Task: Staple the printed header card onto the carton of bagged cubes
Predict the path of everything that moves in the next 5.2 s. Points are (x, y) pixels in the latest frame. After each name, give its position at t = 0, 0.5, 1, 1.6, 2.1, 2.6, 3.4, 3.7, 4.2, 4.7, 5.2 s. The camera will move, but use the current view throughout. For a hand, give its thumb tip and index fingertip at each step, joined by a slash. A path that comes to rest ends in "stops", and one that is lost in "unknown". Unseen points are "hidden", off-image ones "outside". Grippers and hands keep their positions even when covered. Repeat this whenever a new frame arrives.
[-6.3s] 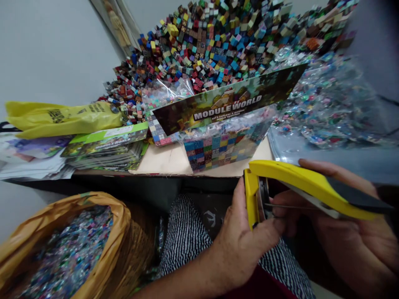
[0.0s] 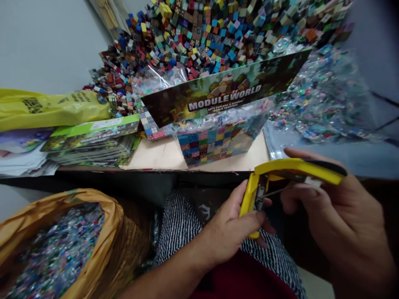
yellow and black stapler: (273, 181) (276, 180) (272, 184) (265, 192) (266, 189) (263, 187) (262, 188) (263, 188) stops
left hand: (273, 218)/(262, 181) (279, 229)/(266, 185) (278, 224)/(255, 178) (274, 236)/(260, 184) (271, 232)/(258, 184) (267, 230)/(254, 183) (270, 233)/(256, 184) (270, 233)/(256, 185) (268, 233)/(255, 186) (265, 232)/(256, 187) (265, 233)/(257, 188)
right hand: (292, 182)/(292, 150) (297, 170)/(307, 142) (288, 184)/(297, 153) (280, 199)/(285, 164) (262, 210)/(259, 200) (259, 213)/(257, 205) (259, 210)/(254, 209) (263, 210)/(255, 207) (262, 213)/(254, 211) (261, 214)/(257, 208) (258, 209)/(255, 199)

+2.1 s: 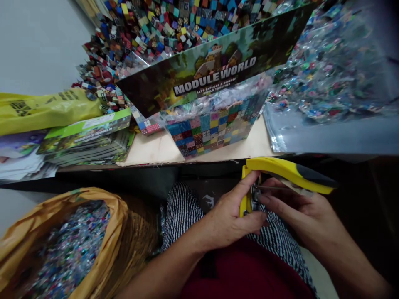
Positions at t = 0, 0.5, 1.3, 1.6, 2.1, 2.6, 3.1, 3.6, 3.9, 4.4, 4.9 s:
yellow and black stapler: (265, 174) (262, 173) (262, 174) (262, 174) (262, 175) (263, 176) (264, 177) (264, 176) (263, 173) (255, 175) (256, 176)
left hand: (271, 219)/(257, 170) (267, 216)/(253, 169) (270, 219)/(255, 170) (270, 219)/(255, 171) (268, 219)/(254, 173) (265, 219)/(255, 174) (265, 219)/(256, 175) (261, 217)/(256, 173) (252, 211)/(254, 174) (260, 212)/(246, 173) (257, 215)/(248, 176)
right hand: (261, 197)/(258, 187) (258, 200)/(256, 192) (258, 197)/(253, 196) (262, 197)/(254, 194) (261, 199)/(253, 198) (260, 200)/(257, 195) (257, 196)/(254, 186) (250, 193)/(252, 186) (249, 191)/(249, 184) (255, 194)/(249, 189) (254, 193)/(249, 190)

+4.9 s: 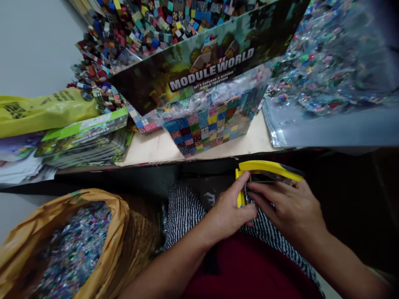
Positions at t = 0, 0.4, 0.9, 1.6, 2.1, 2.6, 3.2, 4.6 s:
yellow and black stapler: (256, 172) (256, 173) (252, 171) (248, 171) (250, 173) (247, 176) (252, 174) (257, 177)
left hand: (257, 211)/(248, 172) (254, 212)/(248, 175) (250, 206)/(244, 171) (245, 205)/(240, 173) (247, 206)/(243, 174) (251, 207)/(241, 174) (252, 209)/(246, 172) (262, 217)/(254, 173)
right hand: (254, 189)/(249, 187) (251, 191)/(247, 189) (248, 186)/(242, 183) (244, 187)/(240, 185) (246, 189)/(241, 184) (252, 186)/(249, 191) (253, 189)/(249, 193) (262, 205)/(251, 201)

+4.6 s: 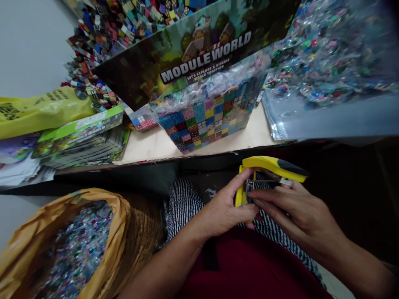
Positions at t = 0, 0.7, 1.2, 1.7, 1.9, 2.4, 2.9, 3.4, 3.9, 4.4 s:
yellow and black stapler: (257, 172) (259, 170) (255, 171) (254, 171) (252, 171) (251, 171) (249, 170) (248, 172) (251, 171) (250, 174)
left hand: (262, 213)/(254, 168) (261, 211)/(252, 170) (254, 210)/(250, 171) (251, 208)/(247, 172) (251, 210)/(247, 172) (252, 207)/(245, 171) (249, 203)/(243, 169) (253, 205)/(242, 170) (254, 206)/(246, 170) (259, 208)/(245, 169)
right hand: (263, 200)/(251, 196) (258, 192)/(251, 185) (251, 190)/(249, 188) (249, 189)/(244, 185) (248, 190)/(245, 188) (250, 186)/(245, 184) (252, 183)/(251, 190) (249, 191)/(243, 187) (250, 188)/(243, 183) (254, 191)/(247, 188)

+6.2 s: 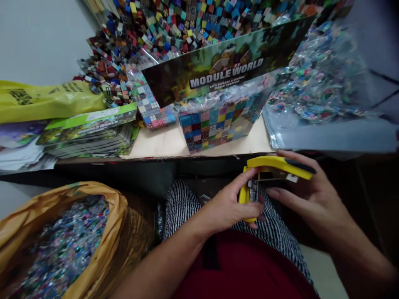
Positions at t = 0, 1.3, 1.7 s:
yellow and black stapler: (261, 175) (275, 191) (274, 193)
left hand: (268, 210)/(254, 168) (263, 200)/(264, 191) (260, 200)/(262, 199)
right hand: (274, 189)/(281, 156) (259, 180)/(262, 164) (257, 180)/(260, 166)

